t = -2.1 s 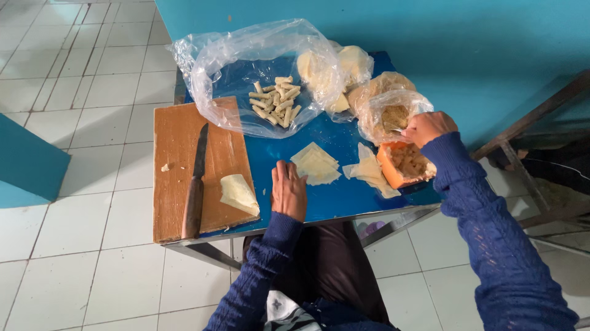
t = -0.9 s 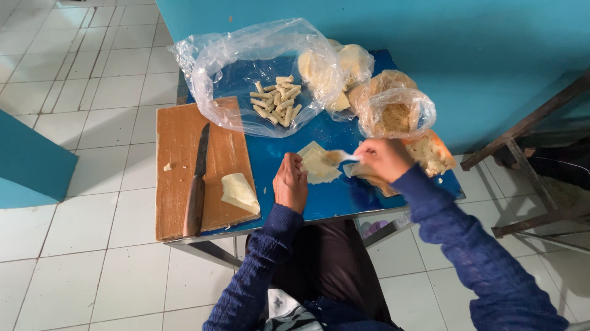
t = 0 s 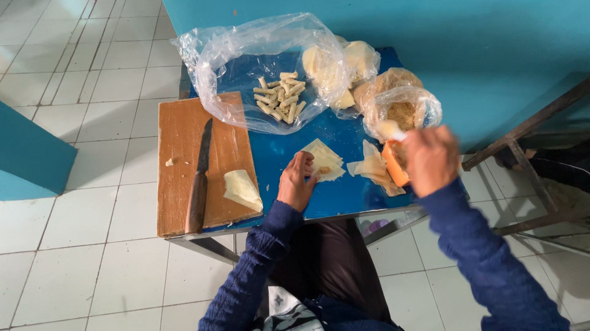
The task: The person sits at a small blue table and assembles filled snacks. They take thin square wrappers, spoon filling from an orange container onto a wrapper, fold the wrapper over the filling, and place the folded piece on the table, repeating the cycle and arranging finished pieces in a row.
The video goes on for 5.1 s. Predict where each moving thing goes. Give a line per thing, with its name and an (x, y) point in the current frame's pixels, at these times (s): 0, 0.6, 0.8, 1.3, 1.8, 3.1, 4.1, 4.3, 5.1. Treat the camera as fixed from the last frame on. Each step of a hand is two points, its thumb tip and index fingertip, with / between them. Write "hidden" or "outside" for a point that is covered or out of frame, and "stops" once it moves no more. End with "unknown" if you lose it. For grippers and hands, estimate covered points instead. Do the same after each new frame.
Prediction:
white plastic spoon: (396, 134) (421, 113) stops
thin pastry wrapper: (322, 162) (321, 159) (322, 158) (321, 156) (320, 156) (321, 152) (321, 154) (321, 152) (317, 149)
left hand: (318, 178)/(312, 159) (315, 175)/(315, 160) (315, 174)/(318, 162) (318, 173)/(319, 168) (316, 168)/(319, 164) (316, 160)/(315, 158) (317, 163)/(317, 158) (317, 160)/(317, 157) (312, 175)/(317, 162)
right hand: (411, 144)/(409, 142) (349, 186)/(341, 177) (338, 181)/(340, 168) (331, 168)/(330, 166) (331, 165)/(325, 163) (330, 166)/(321, 160) (325, 161)/(326, 157) (326, 162)/(327, 158) (332, 148)/(315, 132)

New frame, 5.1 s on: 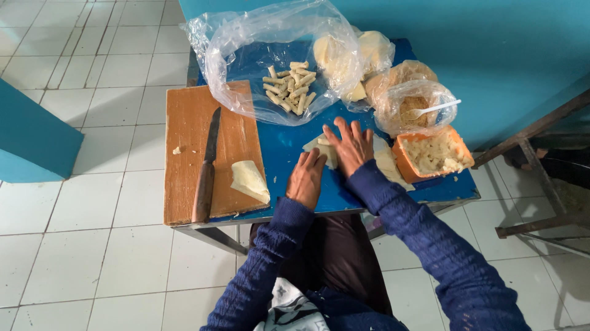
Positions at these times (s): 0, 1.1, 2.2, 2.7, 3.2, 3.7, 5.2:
white plastic spoon: (435, 108) (423, 112) (408, 129) (342, 184) (343, 187) (427, 113) (434, 122)
thin pastry wrapper: (325, 155) (331, 149) (326, 183) stops
left hand: (318, 168)/(323, 155) (316, 142)/(311, 135) (309, 194)/(299, 175) (313, 195)/(304, 180) (313, 196)/(307, 183) (310, 189)/(304, 178) (306, 200)/(303, 191)
right hand: (340, 142)/(323, 124) (431, 104)/(431, 110) (417, 129)/(412, 124) (351, 184)/(350, 181) (362, 193)/(353, 186) (441, 115)/(439, 117) (348, 191)/(341, 184)

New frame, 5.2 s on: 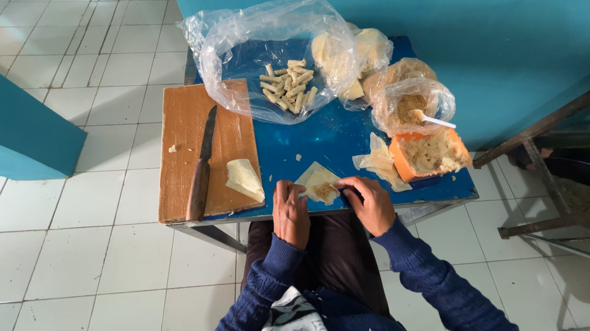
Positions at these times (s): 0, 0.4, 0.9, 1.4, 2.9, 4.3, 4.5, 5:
thin pastry wrapper: (320, 183) (319, 183) (324, 182) (322, 179) (320, 177) (316, 172) (316, 171) (326, 169)
left hand: (305, 199)/(301, 190) (303, 195)/(300, 193) (318, 185)/(315, 184) (321, 186)/(317, 185) (317, 185)/(316, 181) (312, 178)/(312, 168) (309, 187)/(304, 171) (320, 181)/(312, 155)
right hand: (346, 190)/(339, 183) (341, 193)/(337, 189) (339, 186)/(338, 185) (331, 180)/(332, 179) (326, 187)/(326, 177) (331, 179)/(323, 169) (330, 176)/(317, 165) (335, 166)/(329, 161)

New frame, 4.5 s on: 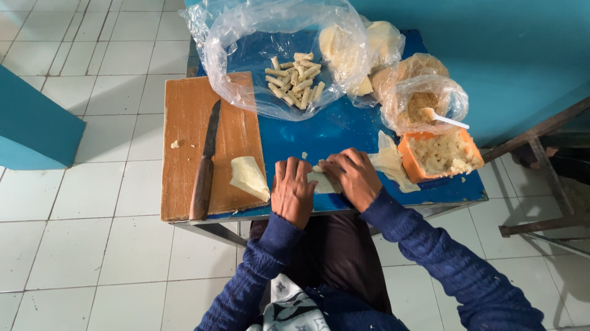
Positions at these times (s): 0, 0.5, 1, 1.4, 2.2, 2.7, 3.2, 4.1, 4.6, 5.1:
white plastic spoon: (445, 120) (445, 120) (445, 120) (430, 112) (428, 111) (352, 158) (332, 185) (432, 111) stops
left hand: (313, 184)/(308, 168) (324, 179)/(317, 152) (321, 182)/(313, 166) (310, 182)/(303, 177) (315, 179)/(306, 172) (305, 191)/(298, 181) (309, 190)/(300, 178) (315, 198)/(310, 181) (315, 198)/(314, 176) (317, 200)/(315, 169)
right hand: (334, 173)/(321, 162) (340, 163)/(334, 158) (337, 170)/(329, 162) (432, 98)/(434, 110) (435, 105)/(430, 102) (365, 160)/(361, 154) (353, 191)/(341, 185) (357, 188)/(332, 179) (340, 184)/(338, 178) (337, 181)/(328, 170)

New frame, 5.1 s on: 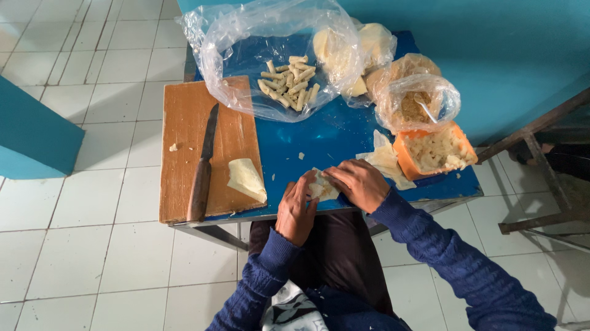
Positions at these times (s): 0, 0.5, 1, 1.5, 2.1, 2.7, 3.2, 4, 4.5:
left hand: (316, 201)/(313, 170) (316, 200)/(313, 169) (315, 199)/(312, 168) (314, 199)/(313, 173) (308, 198)/(302, 177) (317, 198)/(321, 182) (318, 204)/(325, 188) (313, 188)/(314, 187) (316, 191)/(315, 187)
right hand: (335, 182)/(326, 171) (336, 172)/(339, 170) (350, 158)/(354, 157) (349, 170)/(350, 167) (332, 193)/(324, 188) (347, 185)/(346, 178) (338, 185)/(337, 177) (327, 180)/(328, 178) (324, 191)/(324, 183)

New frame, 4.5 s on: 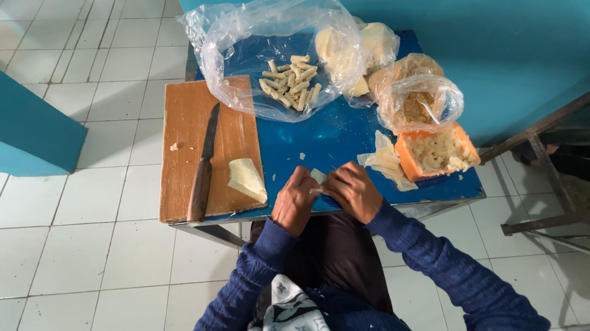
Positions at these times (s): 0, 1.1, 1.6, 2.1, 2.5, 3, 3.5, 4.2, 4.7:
thin pastry wrapper: (317, 184) (313, 180) (313, 175) (312, 167) (316, 165) (327, 176) (342, 201) (350, 203) (340, 206)
left hand: (318, 191)/(316, 187) (314, 188)/(310, 179) (310, 183)/(310, 169) (298, 179)/(303, 162) (243, 186)/(235, 157) (251, 178)/(233, 150) (338, 202)/(338, 193) (345, 206)/(343, 197) (345, 210)/(343, 200)
right hand: (325, 191)/(325, 183) (321, 183)/(321, 175) (325, 176)/(324, 169) (324, 173)/(318, 164) (326, 170)/(322, 162) (340, 177)/(329, 175) (388, 184)/(383, 173) (388, 200)/(386, 188) (363, 217)/(351, 204)

